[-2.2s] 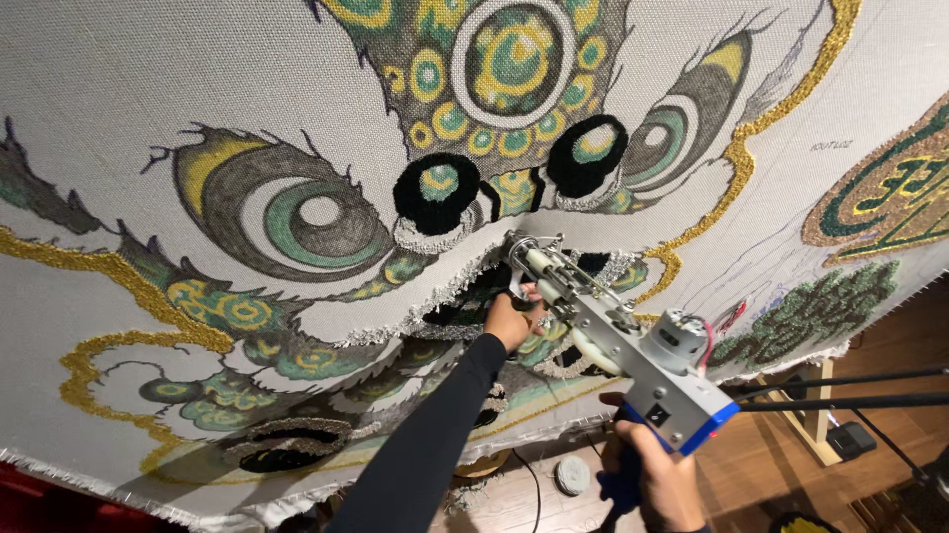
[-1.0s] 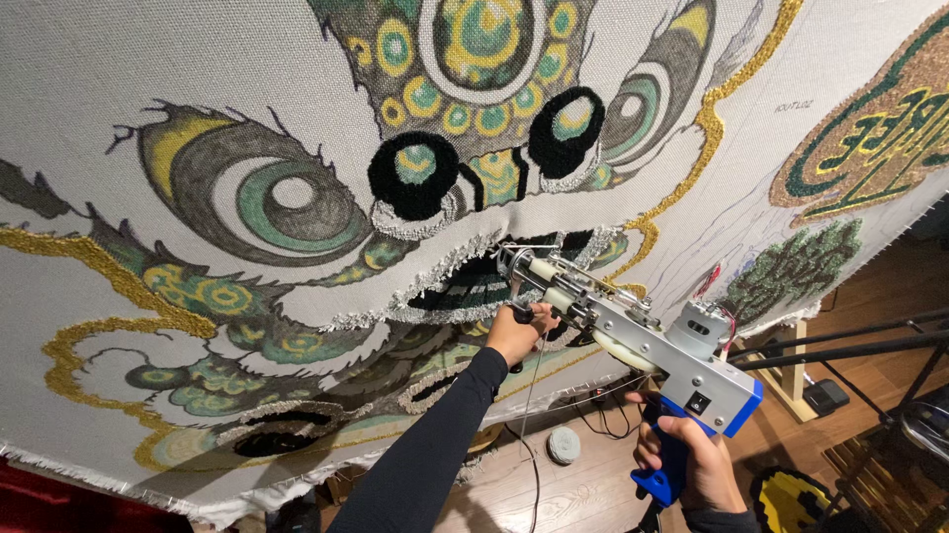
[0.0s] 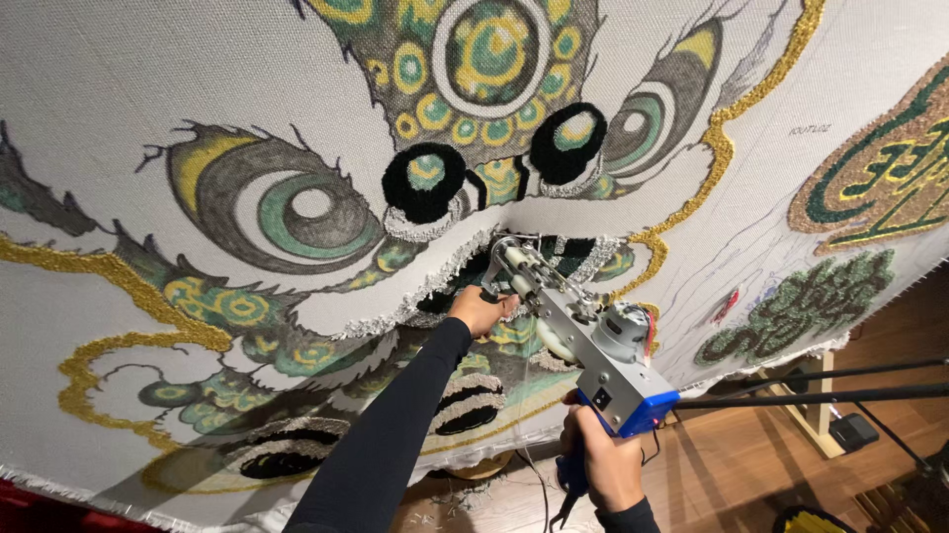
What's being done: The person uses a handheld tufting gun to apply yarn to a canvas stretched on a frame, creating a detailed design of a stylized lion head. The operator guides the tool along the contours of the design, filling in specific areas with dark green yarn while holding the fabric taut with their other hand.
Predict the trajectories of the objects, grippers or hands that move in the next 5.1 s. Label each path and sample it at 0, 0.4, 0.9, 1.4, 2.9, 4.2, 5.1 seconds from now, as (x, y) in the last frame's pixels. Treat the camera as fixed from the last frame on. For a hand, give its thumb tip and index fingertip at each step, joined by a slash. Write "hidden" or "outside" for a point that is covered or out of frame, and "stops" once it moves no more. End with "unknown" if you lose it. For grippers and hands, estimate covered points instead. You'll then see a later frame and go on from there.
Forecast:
silver and blue tufting gun: (586, 338) (594, 336) (623, 338) (689, 365) (604, 343) (653, 345) (666, 367)
left hand: (517, 299)/(511, 308) (517, 295)/(508, 306) (542, 302)/(535, 299) (580, 317)/(582, 317) (536, 307)/(536, 310) (566, 314)/(565, 311) (571, 338)/(554, 348)
right hand: (578, 411)/(572, 404) (584, 410)/(574, 405) (623, 410)/(608, 397) (703, 438)/(685, 434) (610, 412)/(599, 399) (665, 420)/(642, 404) (683, 441)/(650, 415)

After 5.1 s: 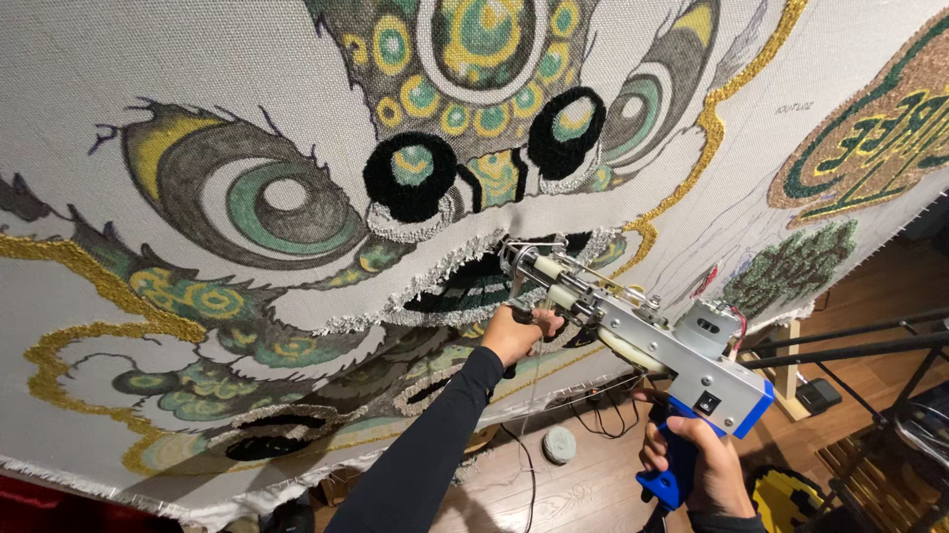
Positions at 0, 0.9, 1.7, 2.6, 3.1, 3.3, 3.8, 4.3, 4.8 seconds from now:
silver and blue tufting gun: (657, 348) (583, 316) (600, 311) (686, 339) (669, 346) (660, 348) (651, 345) (596, 321) (590, 320)
left hand: (561, 320)/(544, 330) (510, 281)/(493, 287) (514, 265)/(490, 285) (575, 295)/(573, 295) (566, 320)/(558, 316) (558, 318)/(554, 312) (556, 322)/(550, 312) (525, 287)/(521, 289) (508, 274)/(481, 296)
right hand: (675, 423)/(641, 396) (585, 388)/(572, 378) (599, 384)/(586, 377) (703, 421)/(659, 392) (687, 424)/(646, 400) (676, 422)/(639, 400) (668, 417)/(633, 398) (599, 394)/(580, 375) (582, 391)/(568, 387)

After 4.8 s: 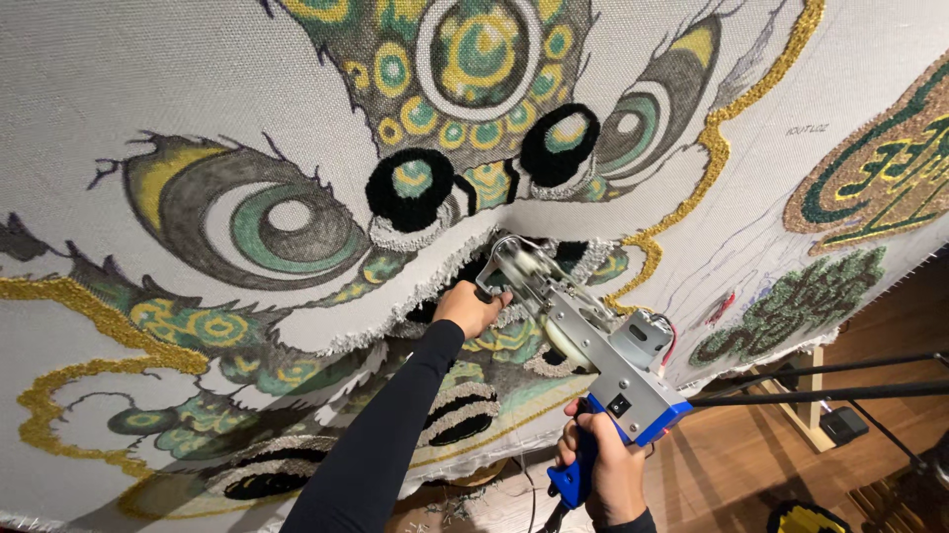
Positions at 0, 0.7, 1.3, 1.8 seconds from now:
silver and blue tufting gun: (593, 345) (603, 331) (653, 346) (703, 368)
left hand: (512, 297)/(485, 319) (522, 285)/(500, 307) (556, 310)/(549, 292) (580, 317)/(583, 318)
right hand: (585, 418)/(571, 412) (598, 406)/(587, 401) (665, 417)/(655, 410) (721, 452)/(693, 423)

